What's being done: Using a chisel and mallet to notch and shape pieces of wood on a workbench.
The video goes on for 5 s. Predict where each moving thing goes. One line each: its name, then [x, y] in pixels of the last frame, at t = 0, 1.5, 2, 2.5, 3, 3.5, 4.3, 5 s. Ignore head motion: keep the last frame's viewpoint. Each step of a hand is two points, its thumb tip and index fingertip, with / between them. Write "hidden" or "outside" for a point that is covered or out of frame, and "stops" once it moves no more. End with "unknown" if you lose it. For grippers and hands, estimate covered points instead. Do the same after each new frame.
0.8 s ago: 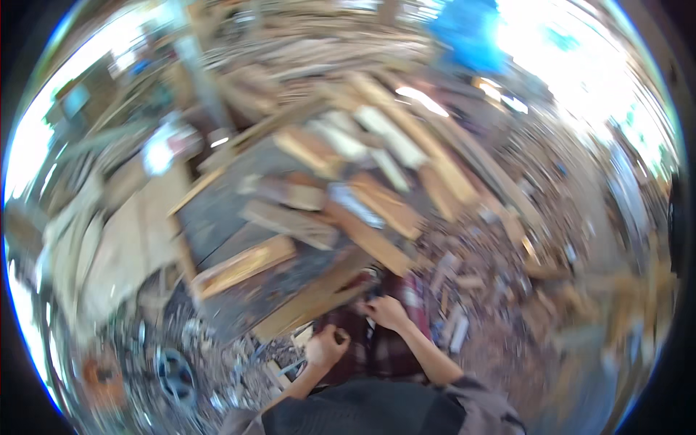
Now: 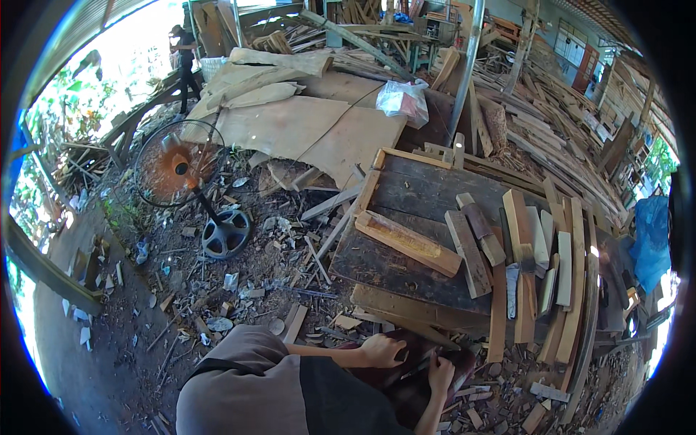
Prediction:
chisel with dark wooden handle: [399, 355] [398, 355] [398, 354] [397, 358] [425, 335] [479, 288] [487, 257] [490, 256]
left hand: [402, 361]/[399, 349] [400, 363]/[398, 349] [401, 362]/[398, 349] [401, 364]/[398, 351] [449, 377]/[450, 364] [506, 322]/[507, 311] [525, 273]/[517, 259] [526, 271]/[520, 258]
right hand: [433, 354]/[435, 364] [434, 355]/[435, 365] [433, 355]/[435, 366] [435, 357]/[436, 366] [436, 358]/[435, 367] [434, 356]/[432, 369] [448, 352]/[443, 362] [470, 277]/[492, 266]

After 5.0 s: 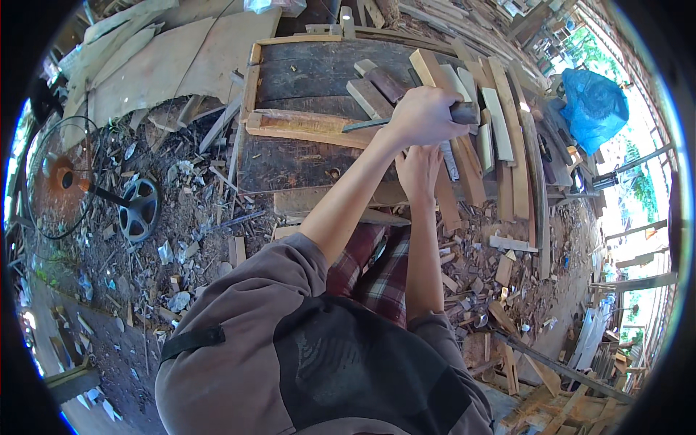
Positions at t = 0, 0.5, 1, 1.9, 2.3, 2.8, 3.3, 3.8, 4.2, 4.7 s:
chisel with dark wooden handle: [415, 119] [409, 108] [414, 120] [403, 127] [402, 123] [341, 61] [333, 95] [341, 103] stops
grey-brown wooden mallet block: [381, 111] [486, 178] [543, 209] [464, 160] [472, 161] [403, 112] [382, 107] [401, 119] stops
left hand: [463, 129]/[451, 116] [451, 113]/[440, 95] [453, 129]/[441, 118] [444, 140]/[433, 132] [437, 131]/[427, 122] [359, 74]/[360, 55] [333, 109]/[344, 74] [349, 138]/[334, 100] [338, 131]/[318, 88] [323, 125]/[303, 90]
right hand: [396, 147]/[417, 131] [475, 213]/[459, 178] [520, 228]/[528, 197] [474, 195]/[486, 182] [462, 184]/[477, 172] [412, 152]/[426, 135] [388, 142]/[403, 126] [449, 249]/[457, 242] [536, 184]/[543, 181] [531, 149]/[537, 152]

